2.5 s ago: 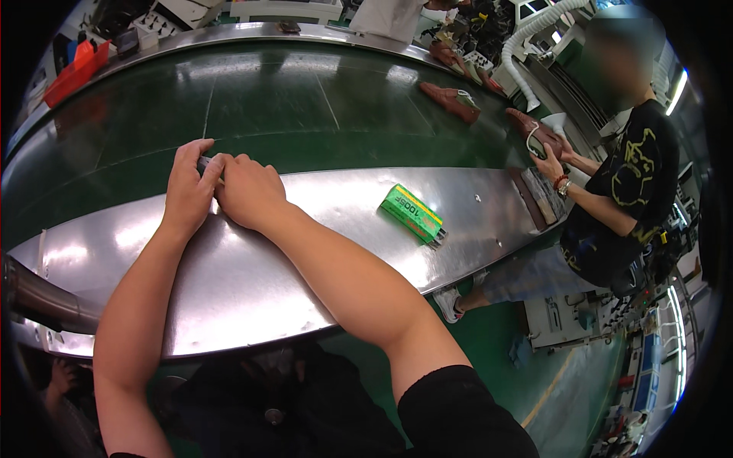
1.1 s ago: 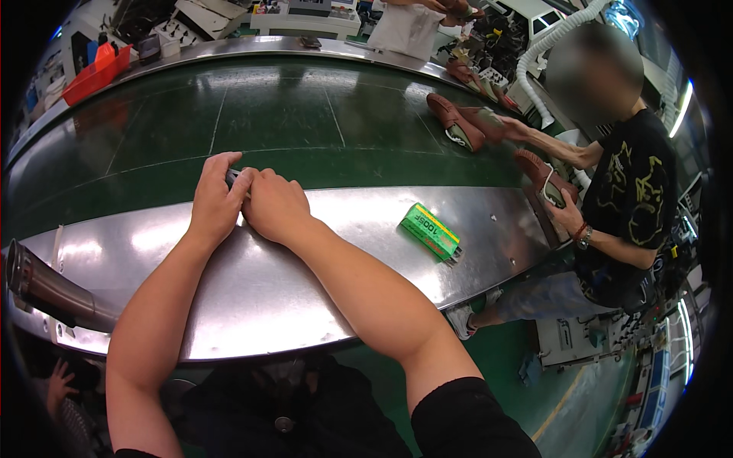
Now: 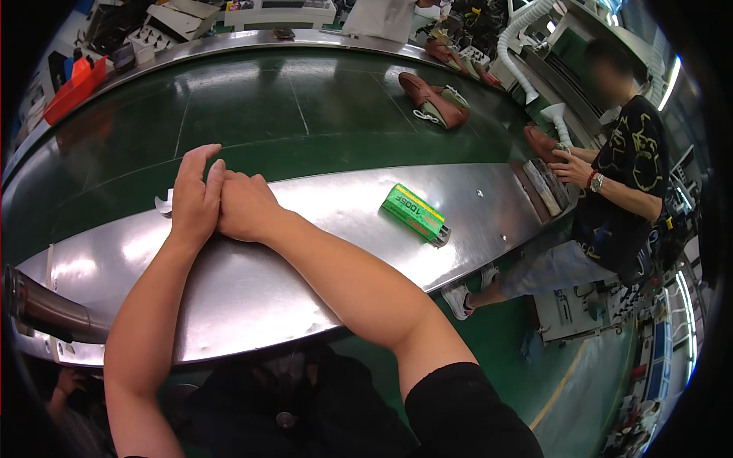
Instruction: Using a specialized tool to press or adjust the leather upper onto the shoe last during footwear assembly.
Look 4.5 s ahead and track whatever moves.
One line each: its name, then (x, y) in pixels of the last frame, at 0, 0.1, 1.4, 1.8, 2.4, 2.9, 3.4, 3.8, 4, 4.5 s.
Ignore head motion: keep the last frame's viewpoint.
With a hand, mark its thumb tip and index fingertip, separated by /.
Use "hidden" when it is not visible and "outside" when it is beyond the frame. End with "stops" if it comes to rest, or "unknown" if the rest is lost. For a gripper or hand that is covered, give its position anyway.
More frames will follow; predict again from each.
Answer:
brown leather loafer on a green last: (432, 102) (432, 102) (432, 102) (432, 102) (416, 99) (411, 96) (407, 97) (396, 102) (405, 96) (397, 92)
left hand: (219, 164)/(216, 146) (220, 163)/(218, 147) (218, 166)/(216, 152) (229, 176)/(221, 160) (230, 186)/(225, 167) (237, 190)/(229, 171) (243, 190)/(232, 170) (253, 191)/(237, 171) (253, 192)/(236, 174) (252, 193)/(234, 181)
right hand: (215, 214)/(217, 202) (215, 215)/(217, 203) (218, 219)/(222, 209) (307, 165)/(310, 153) (422, 118)/(433, 118) (428, 106)/(455, 107) (423, 106)/(437, 104) (412, 103)/(424, 109) (407, 108)/(423, 106) (398, 107)/(415, 94)

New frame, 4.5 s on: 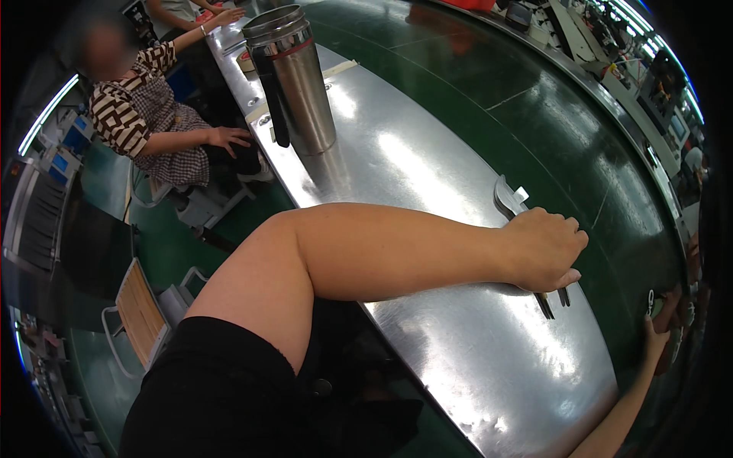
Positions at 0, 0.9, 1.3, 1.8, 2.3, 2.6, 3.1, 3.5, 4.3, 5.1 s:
brown leather loafer on a green last: (663, 311) (650, 321) (577, 367) (529, 398) stops
brown leather loafer on a green last: (672, 348) (672, 348) (672, 348) (672, 348) (663, 319) (660, 310) (661, 314) (667, 326) outside (274, 443)
left hand: (569, 278)/(567, 247) (566, 266)/(568, 231) (578, 260)/(579, 219) (569, 269)/(573, 230) (566, 273)/(570, 233) (559, 263)/(571, 229) (567, 272)/(568, 232) (571, 270)/(565, 240) (278, 446)/(307, 428) (271, 437)/(306, 405)
right hand: (652, 323)/(666, 327) (660, 341)/(649, 328) (575, 439)/(563, 400) (640, 360)/(640, 358) (658, 336)/(660, 365) (654, 318)/(662, 333) (660, 320)/(658, 323) (656, 372)/(655, 348) outside (267, 450)/(302, 446)

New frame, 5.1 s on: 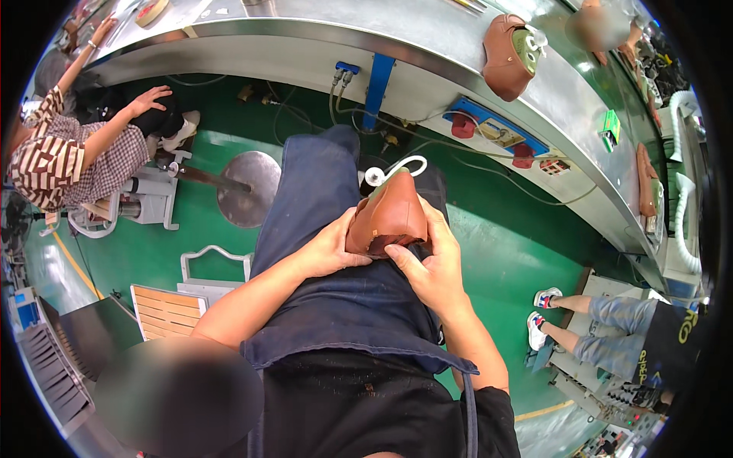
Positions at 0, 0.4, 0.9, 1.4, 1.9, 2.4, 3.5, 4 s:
metal lasting pliers with yellow handles: (465, 3) (465, 3) (465, 3) (465, 3) outside (446, 86) (410, 252) (399, 347)
brown leather loafer on a green last: (387, 218) (380, 238) (317, 210) (310, 191) (321, 167) (325, 197) (380, 235) (384, 287)
left hand: (373, 263)/(373, 203) (381, 287)/(379, 200) (351, 252)/(351, 191) (332, 201)/(347, 164) (344, 200)/(360, 163) (363, 203)/(373, 150) (396, 223)/(415, 188) (386, 322)/(402, 255)
right hand: (387, 247)/(410, 196) (383, 270)/(401, 226) (404, 206)/(408, 161) outside outside (437, 76)/(425, 73) (394, 254)/(401, 261) (383, 333)/(381, 320)

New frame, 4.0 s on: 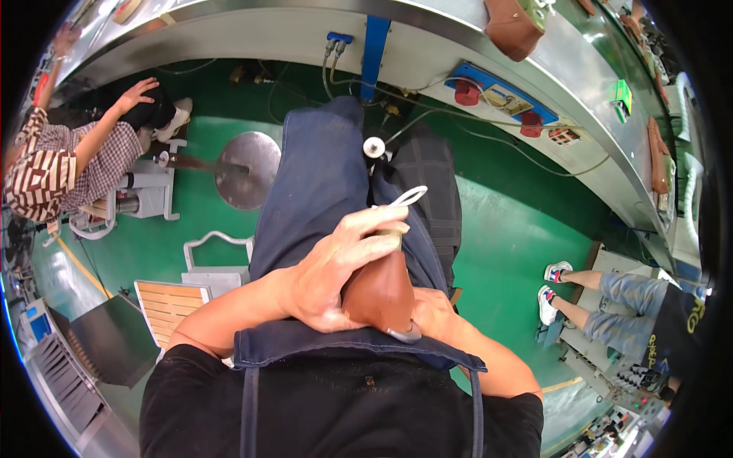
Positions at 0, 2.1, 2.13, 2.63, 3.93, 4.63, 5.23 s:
metal lasting pliers with yellow handles: (407, 332) (418, 175) (422, 180) (454, 194) (417, 164) (417, 187) (395, 202)
brown leather loafer on a green last: (379, 283) (371, 205) (371, 204) (411, 205) (374, 192) (365, 188) (367, 187)
left hand: (390, 311)/(403, 239) (401, 184)/(411, 144) (401, 184)/(411, 144) (415, 234)/(420, 161) (382, 186)/(363, 176) (353, 176)/(347, 157) (355, 191)/(346, 164)
right hand: (389, 318)/(385, 306) (415, 201)/(417, 155) (416, 202)/(422, 154) (417, 203)/(446, 172) (402, 131)/(395, 134) (398, 167)/(402, 166) (391, 208)/(375, 202)

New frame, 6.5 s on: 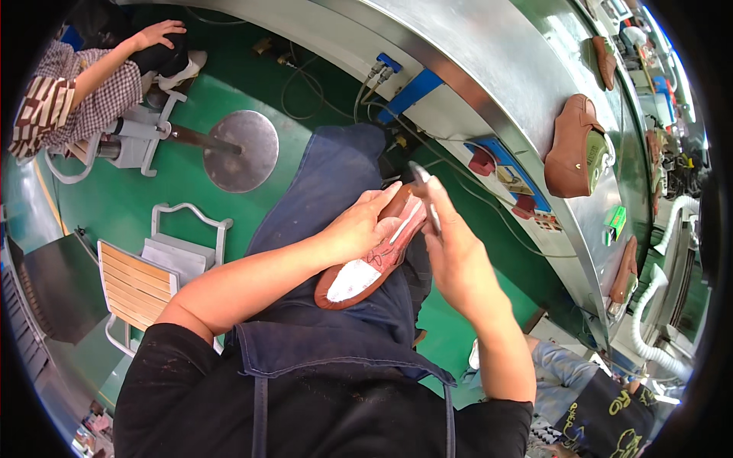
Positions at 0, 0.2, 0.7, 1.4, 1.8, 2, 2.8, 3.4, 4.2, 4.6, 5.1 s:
metal lasting pliers with yellow handles: (429, 206) (413, 206) (402, 234) (373, 266) (407, 257) (429, 243) (428, 222) (435, 246) (469, 251) (478, 248) (470, 255)
brown leather loafer on a green last: (372, 247) (373, 247) (378, 246) (383, 246) (381, 247) (377, 246) (382, 246) (381, 245) (437, 194) (434, 199) (433, 224)
left hand: (393, 222)/(393, 182) (395, 225)/(391, 183) (382, 238)/(370, 213) (373, 288)/(369, 240) (375, 268)/(369, 226) (387, 210)/(383, 183) (391, 230)/(382, 187) (390, 245)/(382, 210) (413, 194)/(416, 170) (414, 173)/(405, 176) (447, 208)/(447, 200)
right hand: (428, 245)/(429, 187) (430, 245)/(414, 196) (413, 259)/(404, 213) (392, 291)/(374, 247) (403, 273)/(401, 241) (424, 253)/(416, 233) (430, 238)/(432, 227) (433, 253)/(421, 250) (459, 257)/(457, 250) (465, 256)/(464, 249) (464, 261)/(459, 250)

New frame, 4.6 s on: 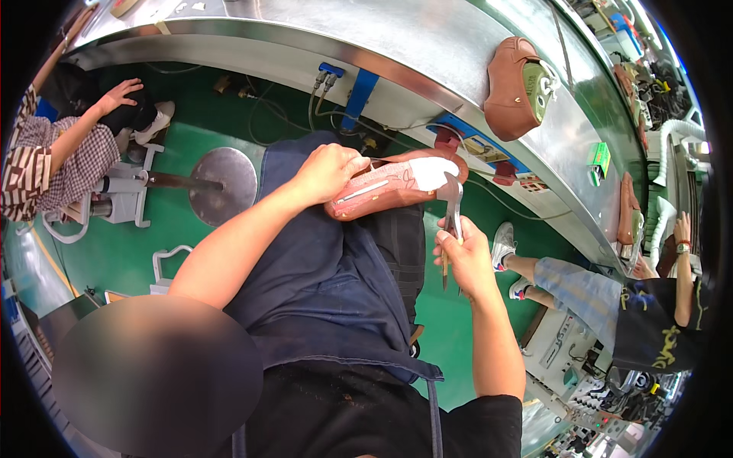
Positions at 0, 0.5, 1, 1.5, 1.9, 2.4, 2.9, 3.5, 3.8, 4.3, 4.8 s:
metal lasting pliers with yellow handles: (452, 222) (445, 231) (423, 238) (427, 229) (428, 231) (427, 216) (422, 225) (429, 181) (421, 183) (406, 201) (404, 200)
brown leather loafer on a green last: (395, 184) (400, 209) (407, 210) (406, 202) (400, 201) (400, 203) (400, 205) (398, 203) (395, 201) (393, 208) (392, 206)
left hand: (368, 164)/(362, 170) (409, 190)/(409, 183) (413, 182)/(397, 183) (415, 176)/(395, 178) (376, 184)/(378, 178) (376, 183)/(377, 179) (380, 221)/(389, 182) (381, 217)/(391, 184) (380, 216)/(389, 192) (366, 218)/(372, 176) (345, 215)/(352, 174)
right hand: (440, 233)/(438, 227) (439, 239)/(433, 229) (421, 240)/(406, 232) (422, 228)/(413, 223) (426, 238)/(418, 218) (428, 221)/(413, 207) (421, 234)/(423, 236) (432, 212)/(424, 160) (425, 217)/(413, 161) (412, 224)/(410, 170) (410, 224)/(410, 172)

